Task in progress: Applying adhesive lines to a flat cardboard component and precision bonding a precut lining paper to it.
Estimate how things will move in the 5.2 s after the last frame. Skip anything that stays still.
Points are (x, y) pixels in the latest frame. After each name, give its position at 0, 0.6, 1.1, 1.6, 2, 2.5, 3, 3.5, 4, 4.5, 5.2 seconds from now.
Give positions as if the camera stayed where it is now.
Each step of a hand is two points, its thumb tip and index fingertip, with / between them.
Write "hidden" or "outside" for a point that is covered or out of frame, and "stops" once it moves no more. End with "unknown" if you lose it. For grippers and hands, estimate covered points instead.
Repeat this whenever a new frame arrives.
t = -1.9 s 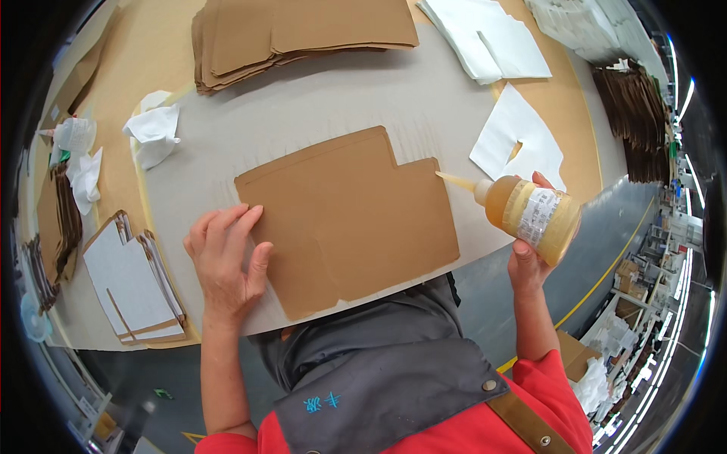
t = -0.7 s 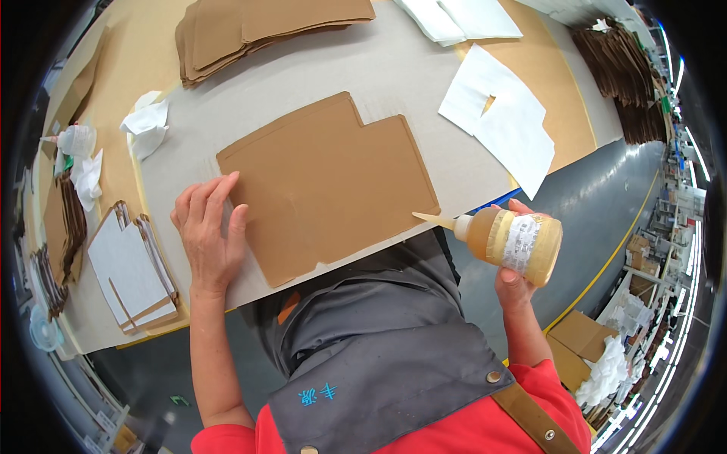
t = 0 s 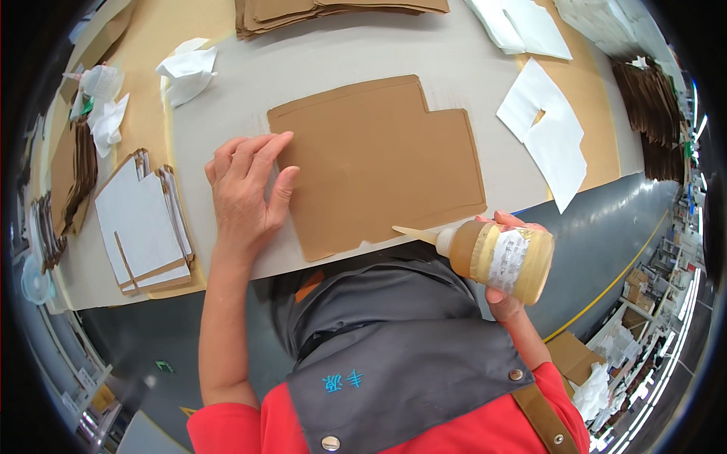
amber glue squeeze bottle: (499, 257) (499, 208) (449, 218) (481, 201) (487, 240) (476, 291) (525, 280) (549, 190) (468, 159) (475, 193) (450, 226)
left hand: (290, 169)/(286, 136) (282, 170)/(292, 154) (281, 174)/(291, 155) (280, 175)/(291, 155) (274, 174)/(290, 153) (274, 171)/(290, 151) (267, 171)/(285, 152) (270, 175)/(287, 153) (274, 179)/(290, 157) (272, 175)/(289, 155) (271, 174)/(289, 147)
right hand: (478, 301)/(523, 222) (470, 271)/(528, 156) (396, 277)/(475, 181) (442, 261)/(513, 159) (450, 301)/(514, 197) (439, 342)/(502, 261) (478, 322)/(557, 262) (584, 216)/(545, 157) (465, 193)/(487, 113) (470, 230)/(484, 141) (444, 277)/(470, 176)

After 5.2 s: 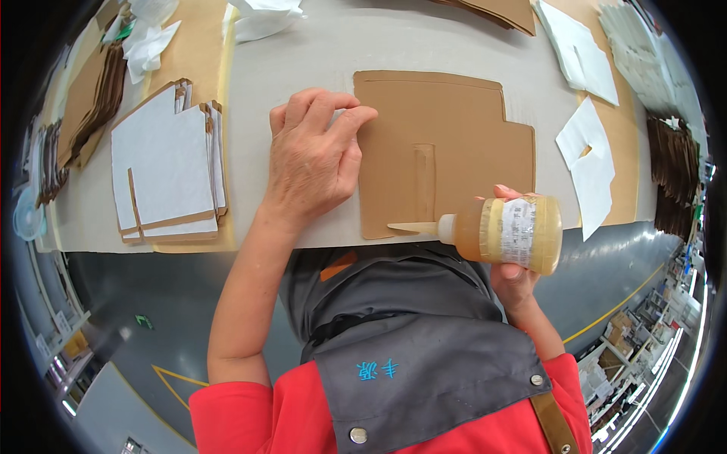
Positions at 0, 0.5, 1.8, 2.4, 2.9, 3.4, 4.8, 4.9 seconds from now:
amber glue squeeze bottle: (505, 232) (542, 129) (493, 174) (628, 164) (630, 167) stops
white slotted lining paper: (590, 160) (590, 160) (590, 160) (590, 160) (590, 160) (600, 166) (454, 191) (455, 186)
left hand: (340, 138)/(368, 115) (308, 129)/(338, 99) (306, 128)/(333, 96) (289, 130)/(315, 98) (280, 134)/(307, 106) (565, 119)/(583, 102) (379, 181)/(377, 156) (380, 176)/(378, 152)
right hand: (507, 277)/(531, 190) (576, 142)/(531, 104) (504, 203)/(504, 128) (655, 171)/(622, 141) (613, 138)/(627, 134) (599, 130)/(602, 129) (523, 220)/(519, 190) (523, 214)/(520, 184)

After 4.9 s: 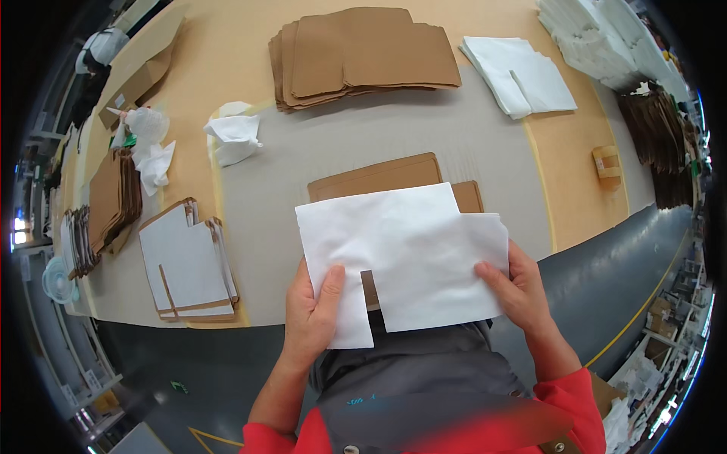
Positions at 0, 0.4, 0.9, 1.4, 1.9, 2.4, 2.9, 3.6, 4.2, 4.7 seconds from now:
white slotted lining paper: (403, 259) (403, 232) stops
left hand: (337, 266)/(338, 244) (339, 237)/(339, 217) (343, 232)/(345, 216) (349, 235)/(354, 223) (355, 238)/(322, 199) (360, 245)/(345, 216) (356, 248)/(343, 216) (356, 255)/(339, 220) (362, 250)/(343, 210) (353, 281)/(326, 225)
right hand: (478, 265)/(475, 236) (477, 229)/(476, 197) unknown

